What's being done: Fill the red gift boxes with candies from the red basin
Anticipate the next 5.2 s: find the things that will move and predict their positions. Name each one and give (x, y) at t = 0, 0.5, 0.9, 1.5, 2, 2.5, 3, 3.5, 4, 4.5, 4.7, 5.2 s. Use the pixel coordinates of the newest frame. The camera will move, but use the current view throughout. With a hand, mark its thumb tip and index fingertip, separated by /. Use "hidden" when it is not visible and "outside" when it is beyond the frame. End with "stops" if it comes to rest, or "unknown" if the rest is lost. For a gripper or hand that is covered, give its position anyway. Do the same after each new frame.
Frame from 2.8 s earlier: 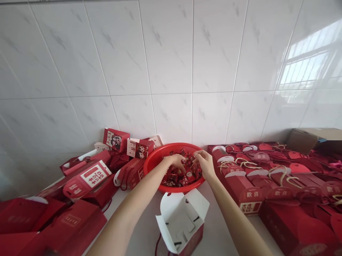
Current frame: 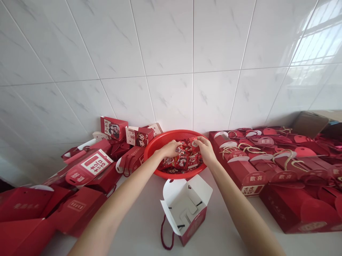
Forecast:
handful of red wrapped candies: (194, 144) (198, 142) (201, 141) (199, 140) (199, 139) (200, 140) (201, 141) (201, 140) (201, 141) (201, 140) (200, 139) (196, 139)
left hand: (178, 156)/(184, 147) (178, 155)/(174, 155) (177, 147)/(177, 145) (189, 136)/(189, 132) (189, 145)/(193, 144) (187, 153)/(192, 152) (185, 150)/(191, 147) (188, 145)/(194, 141) (196, 160)/(198, 159) (192, 167)/(190, 160) (193, 159)/(190, 155) (182, 138)/(176, 142)
right hand: (192, 139)/(194, 141) (197, 137)/(198, 139) (200, 138)/(202, 137) (198, 135)/(201, 139) (201, 135)/(204, 138) (203, 135)/(204, 136) (203, 136)/(203, 137) (205, 135)/(206, 139) (203, 139)/(205, 140) (202, 138)/(203, 138) (201, 138)/(203, 138) (195, 135)/(198, 134)

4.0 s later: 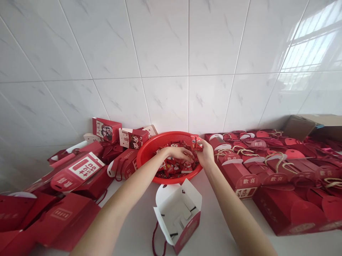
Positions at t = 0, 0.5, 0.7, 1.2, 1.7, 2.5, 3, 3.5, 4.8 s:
red gift box with cord handles: (178, 215) (178, 215) (178, 215) (178, 215) (178, 215) (180, 225) (180, 225) (180, 223) (184, 224)
handful of red wrapped candies: (196, 144) (195, 143) (195, 142) (190, 143) (190, 161) (172, 202) (171, 205) (172, 230) hidden
left hand: (191, 164)/(193, 162) (187, 170)/(185, 163) (188, 162)/(185, 158) (176, 141)/(170, 145) (187, 187)/(188, 183) (159, 225)/(163, 207) (158, 227)/(157, 212) unknown
right hand: (198, 142)/(200, 142) (197, 141)/(198, 141) (196, 141)/(198, 141) (189, 138)/(192, 137) (188, 162)/(192, 154) (178, 205)/(171, 215) (172, 212)/(162, 214) (184, 193)/(176, 183) (190, 223)/(191, 211)

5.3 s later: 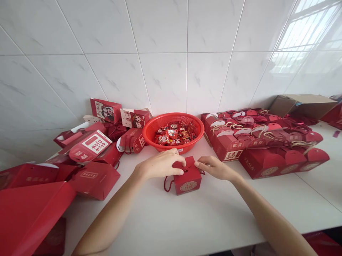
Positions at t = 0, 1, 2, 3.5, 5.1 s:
red gift box with cord handles: (186, 177) (188, 175) (218, 156) hidden hidden
left hand: (182, 172)/(184, 168) (177, 155)/(184, 146) (190, 153)/(188, 147) (182, 144)/(180, 144) unknown
right hand: (193, 162)/(200, 172) (198, 154)/(196, 158) (232, 130)/(233, 136) unknown

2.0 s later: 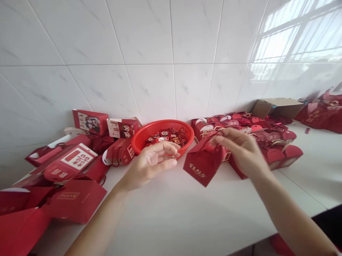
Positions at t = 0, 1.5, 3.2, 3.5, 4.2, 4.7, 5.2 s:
red gift box with white label: (73, 166) (73, 166) hidden (69, 151) (155, 163) (171, 173) (167, 180)
left hand: (178, 162)/(176, 155) (172, 152)/(171, 152) unknown

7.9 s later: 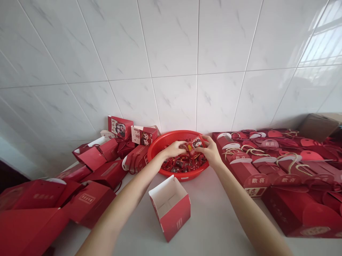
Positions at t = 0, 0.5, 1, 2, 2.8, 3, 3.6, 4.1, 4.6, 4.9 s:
handful of candies with red and yellow packet: (194, 145) (193, 142) (197, 142) (196, 142) (196, 142) (196, 142) (196, 142) (196, 142) (199, 141) (201, 140)
left hand: (186, 155)/(191, 149) (186, 174)/(191, 172) (185, 170)/(187, 172) (178, 158)/(186, 157) (178, 174)/(182, 172) (183, 163)/(188, 163) (183, 158)/(187, 157) (186, 173)/(189, 173) (193, 170)/(195, 174) (195, 163)/(195, 168)
right hand: (194, 148)/(198, 138) (194, 145)/(197, 140) (198, 143)/(200, 140) (197, 143)/(200, 140) (197, 144)/(200, 139) (198, 143)/(200, 139) (198, 143)/(201, 139) (198, 143)/(201, 139) (200, 142)/(204, 138) (202, 141)/(205, 138)

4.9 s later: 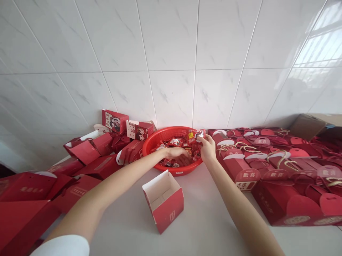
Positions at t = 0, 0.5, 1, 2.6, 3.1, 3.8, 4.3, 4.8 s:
left hand: (190, 158)/(190, 163) (201, 158)/(195, 161) (191, 161)/(190, 161) (182, 138)/(178, 140) (186, 157)/(189, 152) (184, 160)/(185, 157) (181, 148)/(186, 145) (182, 135)/(180, 128)

